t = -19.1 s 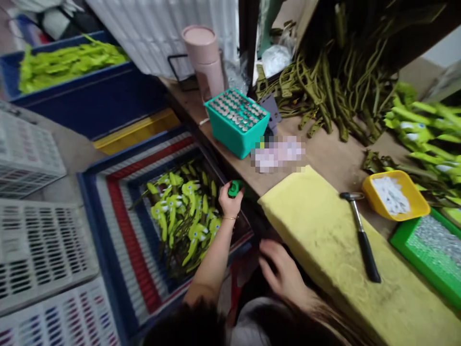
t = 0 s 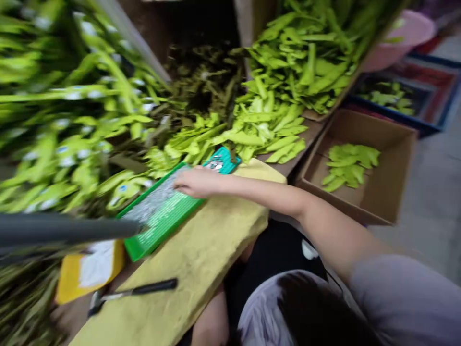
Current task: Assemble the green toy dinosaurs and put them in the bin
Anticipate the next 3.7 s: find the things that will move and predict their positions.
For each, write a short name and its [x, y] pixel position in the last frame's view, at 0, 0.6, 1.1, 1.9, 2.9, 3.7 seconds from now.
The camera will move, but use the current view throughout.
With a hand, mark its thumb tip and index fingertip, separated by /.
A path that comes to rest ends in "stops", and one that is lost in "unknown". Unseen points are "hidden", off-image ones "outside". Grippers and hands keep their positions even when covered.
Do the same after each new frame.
lime green dinosaur body shell: hidden [350, 158] [361, 114] [195, 229] [196, 228] [189, 238]
right hand: [181, 190]/[180, 192] [340, 156]/[346, 156] [357, 161]/[352, 143] [200, 203]/[202, 202] [200, 231]/[200, 217] [327, 164]/[327, 165]

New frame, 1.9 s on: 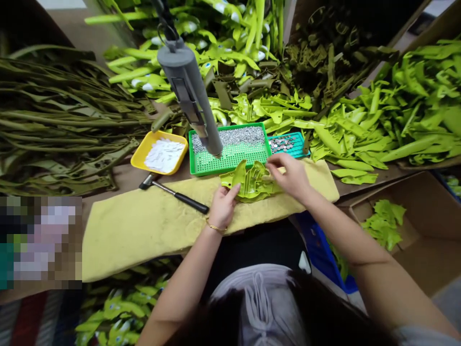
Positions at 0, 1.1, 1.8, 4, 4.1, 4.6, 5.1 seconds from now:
lime green dinosaur body shell: [250, 182] [250, 181] [240, 185] [261, 190] stops
long olive plastic spine strip: hidden hidden hidden hidden [192, 204] [215, 200] [211, 199]
left hand: [243, 184]/[239, 182] [245, 185]/[241, 180] [227, 164]/[223, 167] unknown
right hand: [267, 165]/[266, 165] [252, 185]/[253, 175] [378, 208]/[375, 209] [269, 190]/[268, 184] [270, 193]/[271, 184] [270, 191]/[266, 189] [265, 191]/[259, 185]

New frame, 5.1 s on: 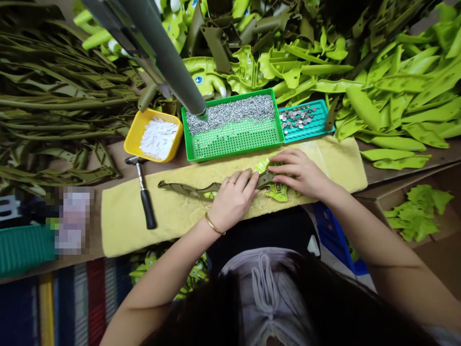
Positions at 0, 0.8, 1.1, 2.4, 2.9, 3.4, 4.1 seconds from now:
lime green dinosaur body shell: [269, 181] [271, 179] [270, 178] [269, 181] [281, 176] [280, 177] [277, 174]
long olive plastic spine strip: [210, 188] [206, 187] [211, 183] [210, 186] [221, 186] stops
left hand: [257, 191]/[258, 174] [258, 188]/[260, 169] [257, 185]/[261, 168] [244, 193]/[240, 182] [271, 185]/[272, 181] [273, 195]/[272, 183] [272, 202]/[273, 189]
right hand: [273, 179]/[266, 171] [274, 178]/[266, 169] [272, 179]/[266, 170] [271, 179]/[264, 170] [269, 202]/[276, 177] [280, 189]/[275, 188] [282, 192]/[281, 188]

